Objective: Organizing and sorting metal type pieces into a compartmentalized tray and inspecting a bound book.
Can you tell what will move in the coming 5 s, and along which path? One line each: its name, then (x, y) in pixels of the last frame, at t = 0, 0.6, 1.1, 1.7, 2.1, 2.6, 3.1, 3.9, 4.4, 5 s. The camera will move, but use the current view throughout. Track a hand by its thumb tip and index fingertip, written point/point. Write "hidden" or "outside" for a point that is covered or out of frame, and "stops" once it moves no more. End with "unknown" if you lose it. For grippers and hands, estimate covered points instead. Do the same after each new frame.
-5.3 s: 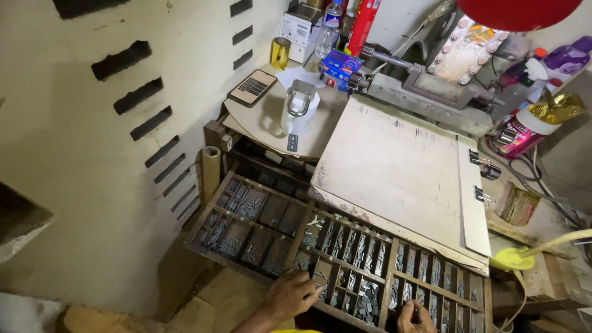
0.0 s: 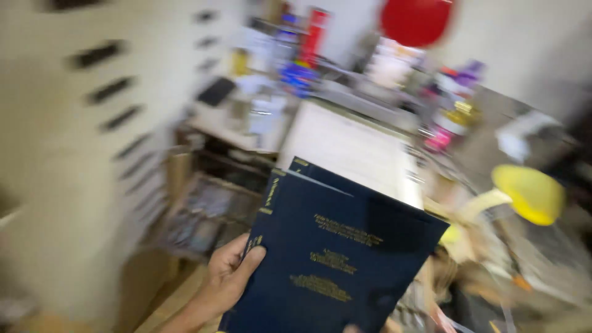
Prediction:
navy hardcover book with gold lettering: (333, 259) (212, 256) (215, 258) (215, 259) (217, 267) (220, 271) (223, 265) (287, 247) (311, 239) (305, 242)
navy hardcover book with gold lettering: (342, 250) (212, 253) (214, 254) (216, 256) (214, 265) (216, 269) (210, 265) (190, 265) (193, 266) (195, 266)
left hand: (260, 248)/(274, 242) (116, 253)/(167, 254) (123, 255)/(168, 258) (118, 259)/(165, 251) (124, 258)/(165, 256) (132, 259)/(166, 254) (140, 259)/(161, 264) (119, 257)/(145, 261) (122, 259)/(148, 262) (126, 258)/(147, 264)
right hand: (350, 327)/(370, 306) (259, 249)/(257, 234) (263, 258)/(255, 245) (265, 261)/(257, 246) (262, 266)/(254, 250) (265, 271)/(258, 250) (271, 258)/(263, 248) unknown

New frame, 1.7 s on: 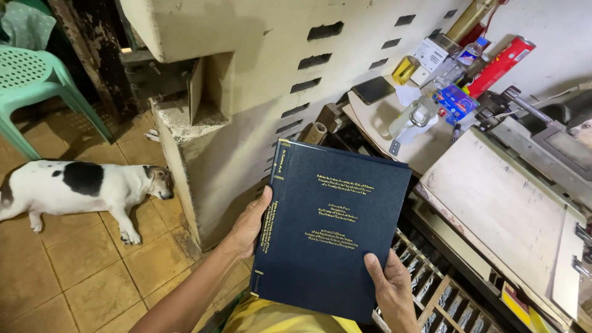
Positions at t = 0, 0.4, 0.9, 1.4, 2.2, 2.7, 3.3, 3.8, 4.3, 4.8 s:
navy hardcover book with gold lettering: (329, 229) (328, 237) (329, 241) (332, 238) (378, 255) (398, 263) (393, 261) stops
navy hardcover book with gold lettering: (331, 228) (326, 234) (327, 238) (322, 232) (308, 223) stops
left hand: (269, 190)/(294, 202) (269, 192)/(290, 206) (273, 195)/(293, 205) (277, 199)/(286, 210) (266, 189)/(278, 202) (266, 191)/(279, 204) (266, 193)/(275, 205) (265, 194)/(277, 203) (265, 194)/(276, 204) (263, 194)/(272, 205)

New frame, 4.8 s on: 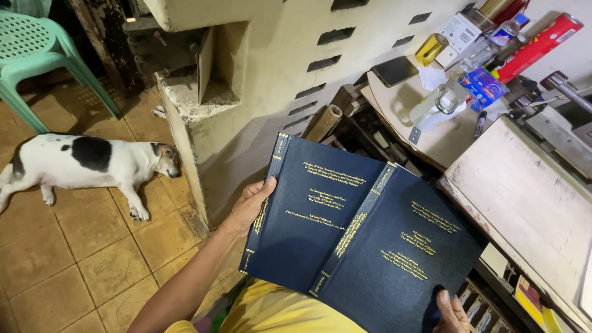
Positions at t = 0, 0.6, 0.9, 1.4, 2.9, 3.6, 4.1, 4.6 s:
navy hardcover book with gold lettering: (401, 253) (399, 253) (398, 253) (389, 249) (391, 249) (357, 237) (342, 234) (342, 234)
left hand: (273, 181)/(283, 193) (273, 182)/(282, 192) (272, 182)/(283, 188) (274, 181)/(288, 184) (275, 182)/(288, 184) (288, 202)/(289, 192) (289, 209)/(290, 199) (289, 209)/(289, 202)
right hand: (439, 302)/(448, 288) (442, 289)/(446, 290) (440, 289)/(440, 284) (435, 279)/(429, 270) (434, 283)/(436, 281) (405, 257)/(396, 246) (391, 251)/(385, 243) (390, 253)/(385, 246)

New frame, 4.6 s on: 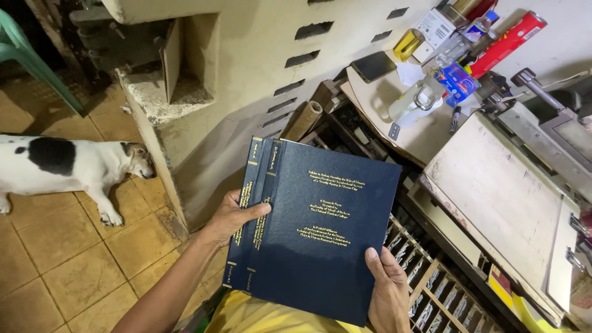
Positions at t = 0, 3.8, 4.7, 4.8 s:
navy hardcover book with gold lettering: (323, 232) (304, 226) (306, 224) (309, 223)

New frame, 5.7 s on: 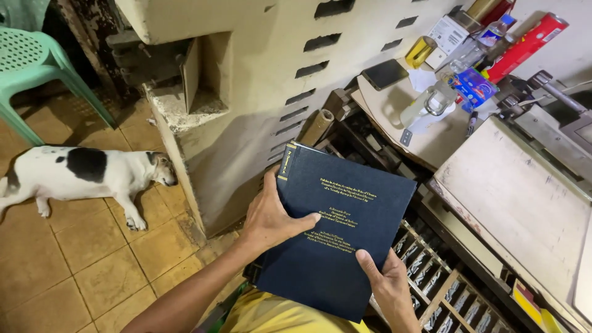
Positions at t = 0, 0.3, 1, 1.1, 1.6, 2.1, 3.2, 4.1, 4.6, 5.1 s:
navy hardcover book with gold lettering: (331, 231) (330, 232) (321, 229) (319, 228) (317, 228) (318, 228) (318, 229) (321, 230) (313, 230) (314, 231)
left hand: (317, 215)/(285, 177) (317, 216)/(283, 174) (311, 210)/(277, 175) (310, 210)/(277, 183) (309, 210)/(276, 180) (309, 210)/(277, 180) (309, 210)/(277, 182) (298, 212)/(284, 180) (288, 208)/(285, 187) (290, 210)/(288, 195)
right hand: (362, 251)/(360, 236) (360, 253)/(362, 234) (351, 246)/(350, 227) (349, 245)/(347, 229) (347, 244)/(350, 226) (348, 245)/(350, 228) (347, 245)/(349, 230) (349, 248)/(354, 232) (349, 241)/(346, 223) (351, 243)/(347, 227)

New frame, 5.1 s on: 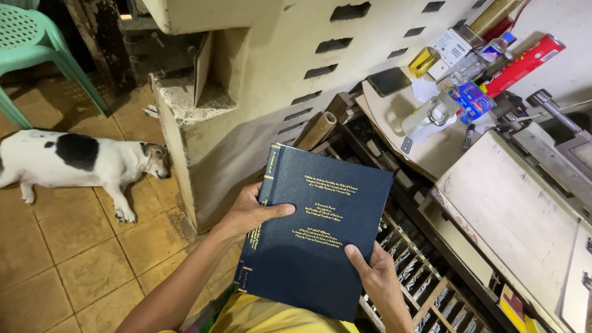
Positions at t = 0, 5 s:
navy hardcover book with gold lettering: (310, 229) (327, 230)
left hand: (293, 210)/(290, 195) (281, 194)/(288, 199)

